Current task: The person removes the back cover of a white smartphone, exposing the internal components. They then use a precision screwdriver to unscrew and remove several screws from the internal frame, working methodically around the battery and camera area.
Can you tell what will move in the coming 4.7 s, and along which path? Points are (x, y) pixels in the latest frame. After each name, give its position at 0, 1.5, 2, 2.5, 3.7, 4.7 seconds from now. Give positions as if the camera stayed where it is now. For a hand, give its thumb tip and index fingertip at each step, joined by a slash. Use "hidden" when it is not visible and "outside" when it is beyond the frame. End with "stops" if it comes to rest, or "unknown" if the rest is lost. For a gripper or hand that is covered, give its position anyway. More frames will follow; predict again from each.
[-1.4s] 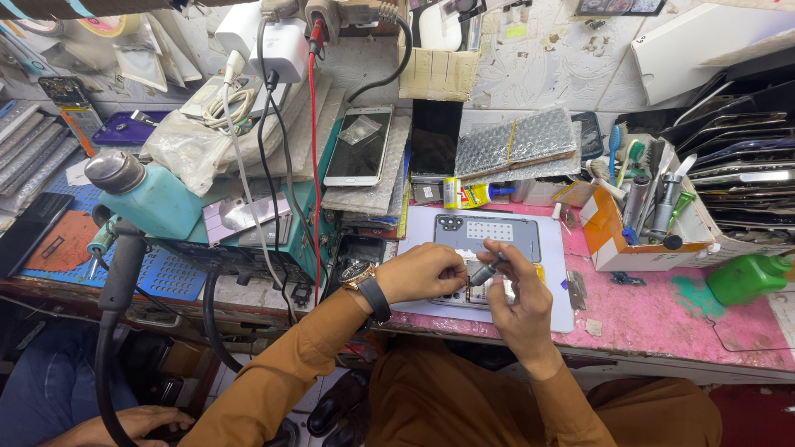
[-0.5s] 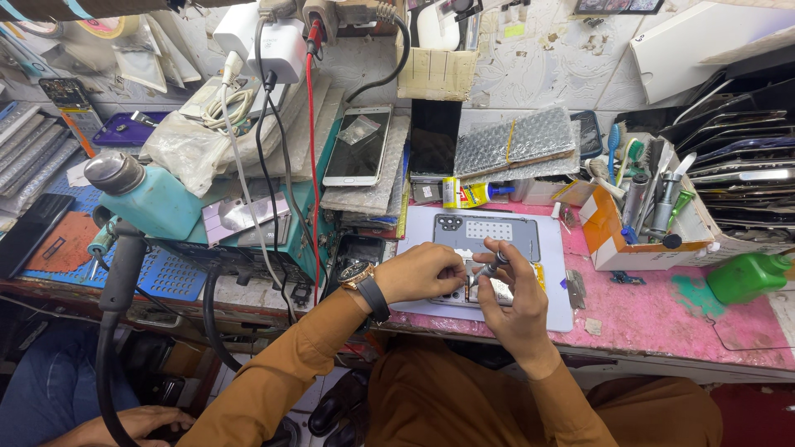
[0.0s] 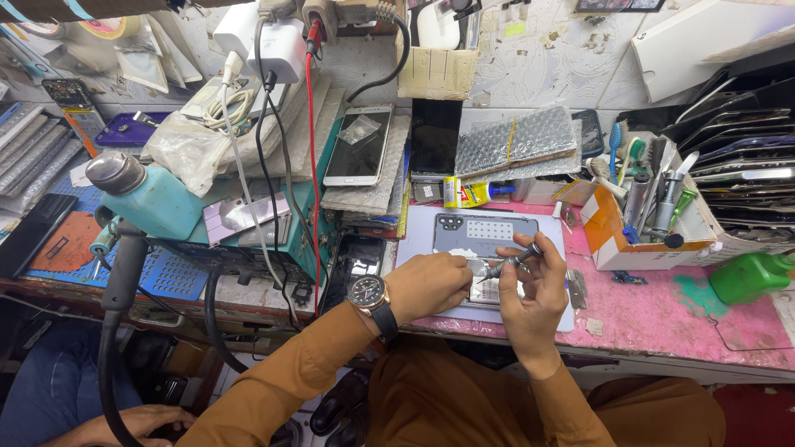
gray precision screwdriver: (509, 263) (514, 263) (513, 263) (512, 265) (515, 265) (487, 254)
left hand: (463, 293)/(457, 287) (455, 284)/(453, 275) (463, 294)/(457, 287) (461, 295)/(454, 293) (459, 294)/(454, 287) (462, 298)/(438, 248)
right hand: (506, 266)/(536, 234) (510, 265)/(541, 235) (509, 265)/(539, 235) (509, 265)/(539, 236) (511, 266)/(541, 237) (484, 262)/(499, 233)

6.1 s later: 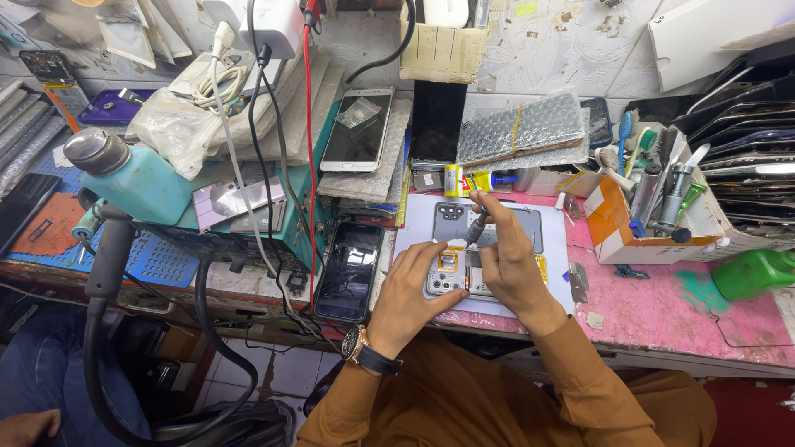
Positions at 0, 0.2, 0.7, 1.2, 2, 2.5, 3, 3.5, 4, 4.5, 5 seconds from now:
gray precision screwdriver: (477, 227) (478, 227) (479, 228) (481, 226) (501, 222) (511, 220) (511, 220) (514, 221) (508, 221) (475, 239) (463, 251)
right hand: (492, 242)/(482, 194) (489, 238)/(485, 192) (489, 237)/(489, 192) (494, 236)/(494, 190) (503, 222)/(528, 185) (509, 221)/(538, 184) (511, 221)/(539, 184) (510, 222)/(540, 185) (503, 224)/(530, 187) (468, 251)/(491, 220) (461, 262)/(476, 231)

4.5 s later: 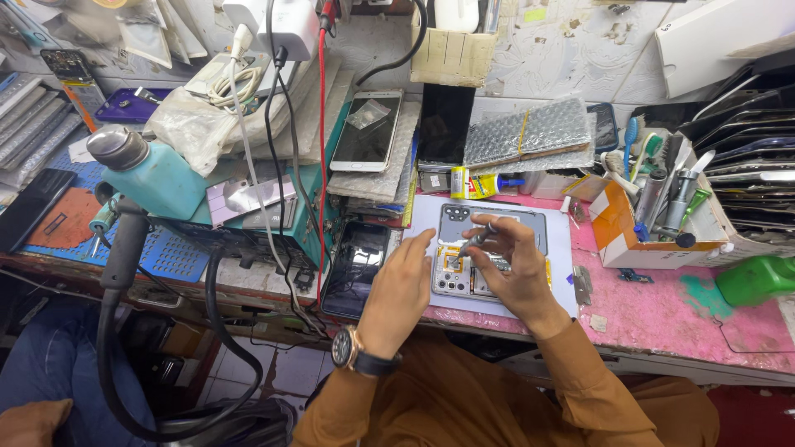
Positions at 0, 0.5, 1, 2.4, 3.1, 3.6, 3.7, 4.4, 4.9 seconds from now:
gray precision screwdriver: (476, 241) (464, 252) (453, 252) (453, 249) (458, 248) stops
left hand: (427, 262)/(432, 233) (420, 277)/(429, 250) (427, 271)/(435, 246) (459, 263)/(455, 241) (460, 267)/(468, 229) (462, 268)/(463, 237) (465, 267)/(457, 239) (417, 275)/(433, 257) (416, 277)/(433, 260)
right hand: (469, 252)/(491, 223) (462, 263)/(477, 233) (457, 267)/(458, 230) (467, 258)/(456, 233) (471, 249)/(461, 226) (463, 259)/(460, 229) (459, 265)/(458, 234) (473, 260)/(465, 225) (470, 261)/(469, 228)

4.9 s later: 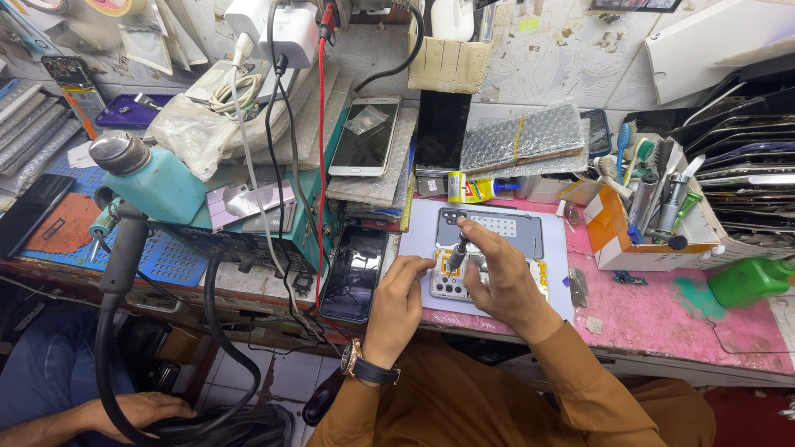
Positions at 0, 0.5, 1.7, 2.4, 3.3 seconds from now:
gray precision screwdriver: (458, 251) (464, 249) (494, 235) (494, 235) (475, 249)
left hand: (416, 277)/(432, 261) (433, 280)/(438, 270) (448, 280)/(437, 277) (449, 267)/(441, 263) (440, 251)/(451, 236)
right hand: (468, 262)/(468, 228) (460, 259)/(476, 223) (490, 240)/(521, 212) (491, 239)/(521, 212) (468, 264)/(483, 229)

